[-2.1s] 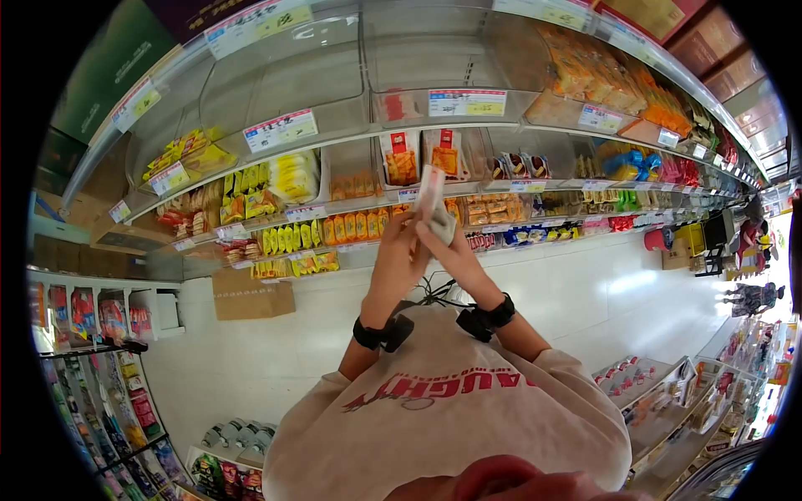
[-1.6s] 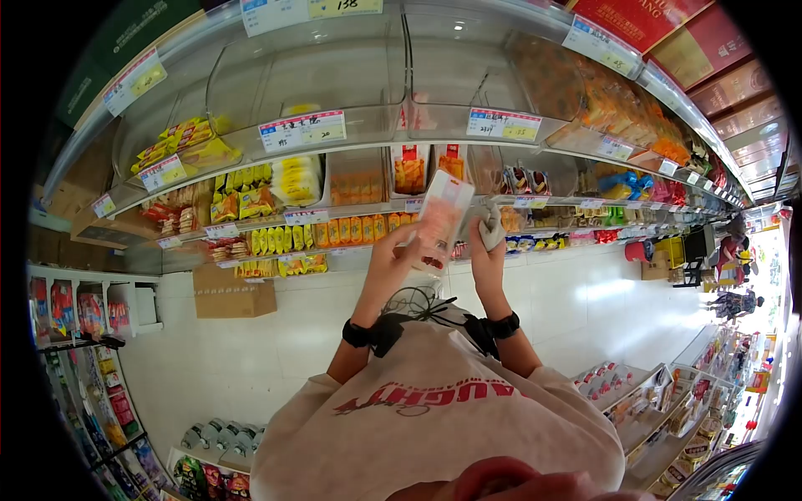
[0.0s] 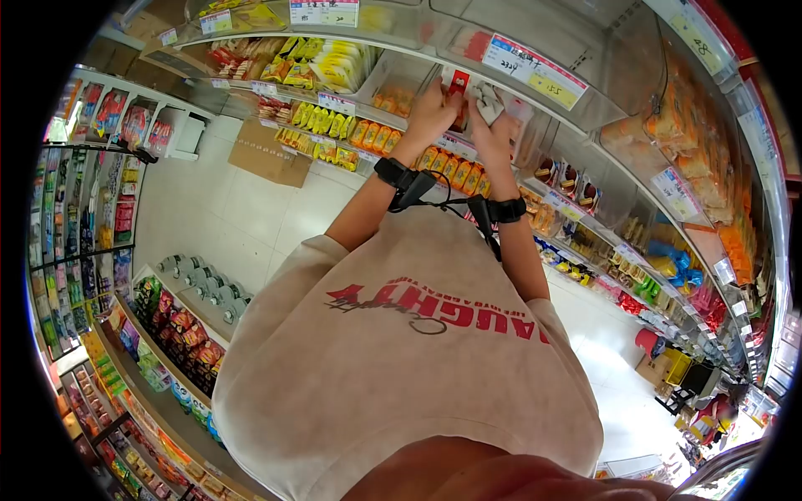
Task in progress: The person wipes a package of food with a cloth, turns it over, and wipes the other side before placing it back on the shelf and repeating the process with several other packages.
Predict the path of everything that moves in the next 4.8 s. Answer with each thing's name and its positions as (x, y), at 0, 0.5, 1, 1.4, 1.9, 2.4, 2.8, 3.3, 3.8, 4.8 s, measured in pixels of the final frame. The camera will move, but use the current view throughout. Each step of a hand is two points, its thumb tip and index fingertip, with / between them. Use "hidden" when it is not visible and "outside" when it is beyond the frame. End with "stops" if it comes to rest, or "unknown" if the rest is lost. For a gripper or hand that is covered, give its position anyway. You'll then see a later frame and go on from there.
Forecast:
grey cleaning cloth: (487, 103) (459, 133) (464, 136) (357, 144) (436, 140) (455, 171) (426, 219) (524, 240) (546, 255) (427, 202)
orange snack packet with red label: (454, 95) (439, 102) (433, 115) (432, 113) (378, 144) (418, 151) (458, 137) (497, 214) (492, 223) (454, 137)
left hand: (459, 92)/(449, 85) (434, 102)/(436, 108) (406, 97)/(419, 99) (349, 106)/(370, 107) (311, 126)/(325, 131) (351, 128)/(341, 108) (407, 133)/(445, 138) (511, 234)/(523, 229) (512, 245)/(513, 227) (421, 154)/(443, 165)
right hand: (469, 98)/(478, 86) (446, 132)/(450, 122) (445, 130)/(477, 110) (344, 141)/(352, 106) (420, 126)/(434, 120) (434, 162)/(443, 153) (404, 218)/(422, 180) (514, 230)/(535, 203) (562, 243)/(540, 222) (418, 199)/(437, 164)

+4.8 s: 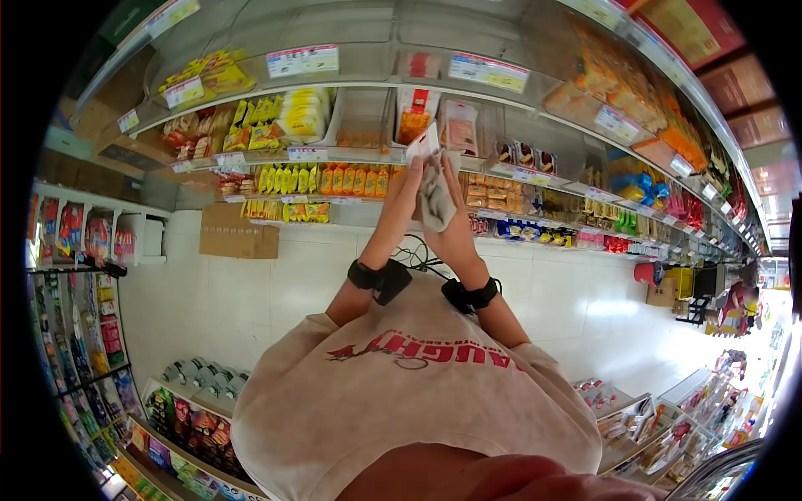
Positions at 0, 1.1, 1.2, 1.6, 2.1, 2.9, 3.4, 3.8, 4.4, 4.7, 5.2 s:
grey cleaning cloth: (436, 200) (439, 183) (463, 178) (518, 159) (457, 164) (444, 112) (434, 142) (385, 153) (414, 152) (459, 162) (510, 185)
orange snack packet with red label: (424, 150) (419, 160) (438, 186) (453, 154) (464, 129) stops
orange snack packet with red label: hidden hidden hidden hidden hidden (416, 110) (398, 131) (390, 129) (357, 163) (376, 158) (479, 157)
left hand: (417, 164)/(434, 169) (385, 168)/(388, 168) (406, 186)/(408, 186) (442, 157)/(443, 157) (453, 126)/(452, 118) (403, 100)/(415, 105) (396, 122)/(403, 128) (358, 141)/(372, 138) (358, 163)/(367, 157) (366, 155)/(371, 150) (446, 148)/(443, 142)
right hand: (427, 201)/(434, 166) (420, 186)/(426, 177) (444, 177)/(451, 170) (500, 161)/(507, 157) (461, 174)/(462, 149) (430, 118)/(431, 102) (426, 145)/(428, 130) (380, 169)/(385, 145) (413, 164)/(416, 135) (454, 161)/(455, 150) (500, 193)/(509, 177)

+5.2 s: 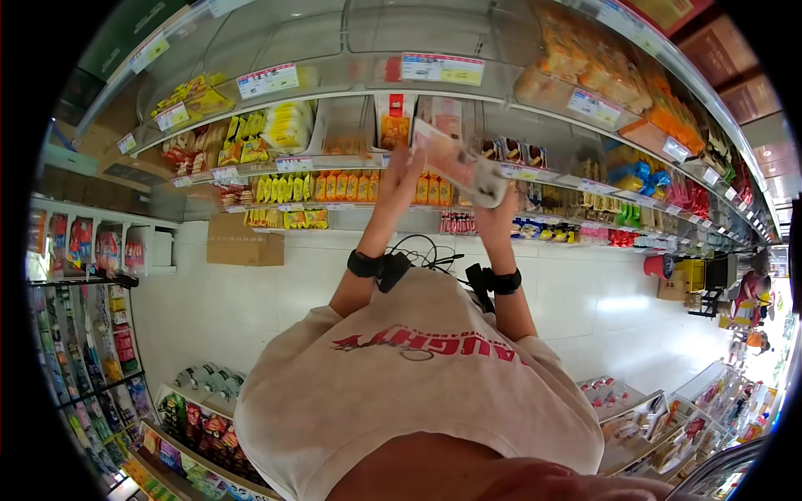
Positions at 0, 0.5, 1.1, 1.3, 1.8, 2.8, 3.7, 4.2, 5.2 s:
grey cleaning cloth: (484, 182) (508, 179) (536, 185) (529, 195) (449, 190) (465, 165) (447, 129) (427, 113) (413, 145)
orange snack packet with red label: (446, 155) (488, 194) (481, 216) (467, 191) (412, 155) (429, 170) (441, 125) stops
orange snack packet with red label: hidden hidden hidden hidden hidden hidden hidden (389, 114) (372, 135)
left hand: (414, 149)/(415, 144) (505, 184)/(507, 175) (491, 219)/(484, 215) (478, 201)/(472, 193) (415, 174)/(427, 179) (407, 175)/(406, 180) (419, 114)/(422, 111) (391, 111)/(396, 117) (372, 132)/(381, 133)
right hand: (473, 191)/(481, 174) (484, 193)/(489, 176) (521, 188)/(524, 177) (509, 195)/(501, 189) (424, 203)/(430, 173) (434, 170)/(438, 162) (428, 145)/(430, 137) (407, 117)/(404, 107) (401, 150)/(400, 140)

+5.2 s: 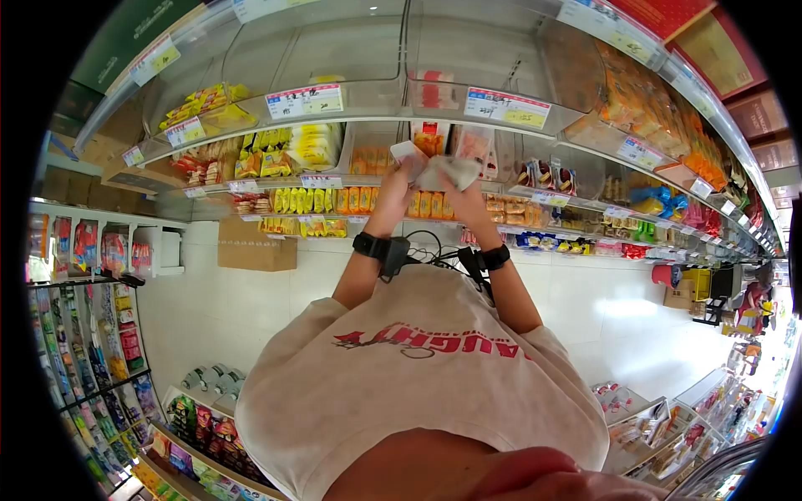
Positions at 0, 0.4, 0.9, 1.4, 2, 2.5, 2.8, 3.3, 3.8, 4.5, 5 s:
grey cleaning cloth: (454, 172) (404, 187) (415, 189) (447, 223) (511, 258) (579, 241) (565, 243) (564, 242) (484, 215) (521, 204) (500, 175)
orange snack packet with red label: (411, 159) (415, 162) (384, 213) (406, 226) (511, 208) (529, 266) (518, 244) (523, 229) (413, 174) (465, 173) (484, 144)
left hand: (411, 156)/(420, 157) (386, 191)/(392, 177) (366, 218)/(378, 209) (370, 226)/(379, 216) (481, 224)/(508, 217) (539, 278)/(536, 258) (524, 262)/(516, 247) (518, 251)/(518, 244) (410, 212)/(416, 204) (452, 192)/(455, 179) (482, 159)/(486, 154)
right hand: (442, 177)/(440, 166) (385, 205)/(386, 191) (400, 197)/(410, 181) (446, 213)/(428, 208) (497, 269)/(500, 240) (573, 245)/(567, 228) (562, 242)/(558, 227) (540, 233)/(541, 222) (456, 213)/(457, 204) (494, 200)/(497, 188) (486, 192)/(485, 174)

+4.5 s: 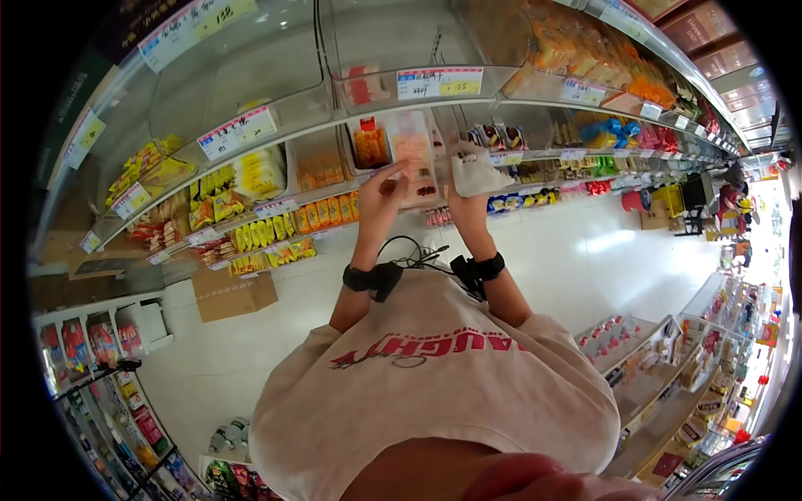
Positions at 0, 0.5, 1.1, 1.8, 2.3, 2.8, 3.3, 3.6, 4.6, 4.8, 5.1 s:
grey cleaning cloth: (477, 172) (449, 150) (437, 116) (442, 126) (386, 187) (353, 240) (420, 205) (502, 178) (540, 204) (547, 199) (546, 199)
orange snack packet with red label: (414, 158) (422, 125) stops
orange snack packet with red label: hidden hidden (383, 130) (386, 139) (348, 200) (328, 212) (370, 217) (437, 178) (526, 225) (529, 218) (514, 211)
left hand: (406, 180)/(405, 167) (426, 139)/(429, 134) (374, 122)/(367, 110) (388, 147)/(381, 142) (338, 171)/(337, 167) (321, 206)/(347, 208) (369, 207)/(362, 197) (423, 190)/(388, 169) (531, 238)/(517, 227) (523, 230)/(511, 220) (511, 227)/(493, 212)
right hand: (450, 175)/(449, 163) (439, 170)/(434, 153) (415, 121)/(410, 109) (419, 126)/(415, 117) (363, 208)/(356, 196) (340, 259)/(330, 222) (408, 201)/(400, 193) (470, 199)/(470, 187) (540, 199)/(527, 192) (551, 192)/(544, 182) (534, 196)/(525, 188)

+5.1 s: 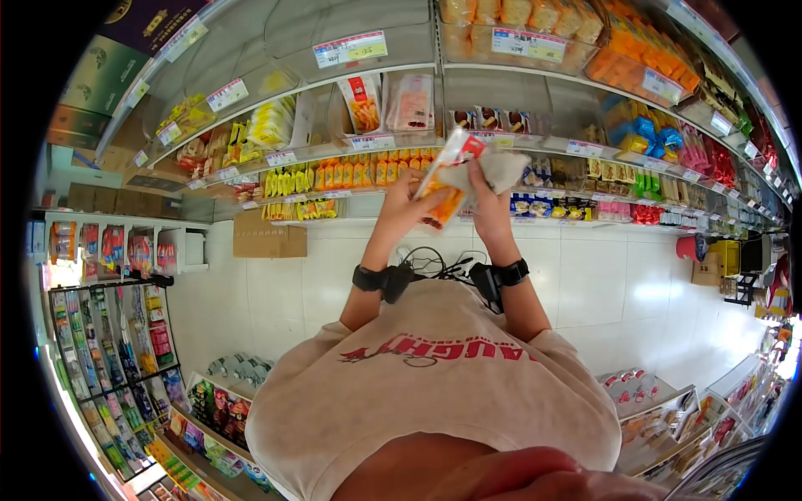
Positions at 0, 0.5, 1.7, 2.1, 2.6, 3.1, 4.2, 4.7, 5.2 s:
grey cleaning cloth: (496, 172) (344, 187) (382, 129) (407, 115) (409, 124) (393, 84) (366, 134) (330, 174) (333, 178)
orange snack packet with red label: (447, 177) (393, 151) (374, 121) (412, 100) stops
left hand: (444, 194)/(435, 178) (309, 148)/(351, 147) (348, 120)/(357, 119) (392, 107)/(386, 88) (399, 98)/(405, 93) (352, 90)/(343, 72) (346, 142)/(342, 139) (324, 179)/(325, 170) (320, 176)/(329, 177)
right hand: (476, 164)/(474, 158) (335, 205)/(334, 179) (362, 140)/(367, 135) (395, 139)/(394, 118) (400, 142)/(404, 133) (379, 91)/(382, 82) (363, 124)/(370, 122) (336, 167)/(342, 152) (350, 175)/(343, 159)

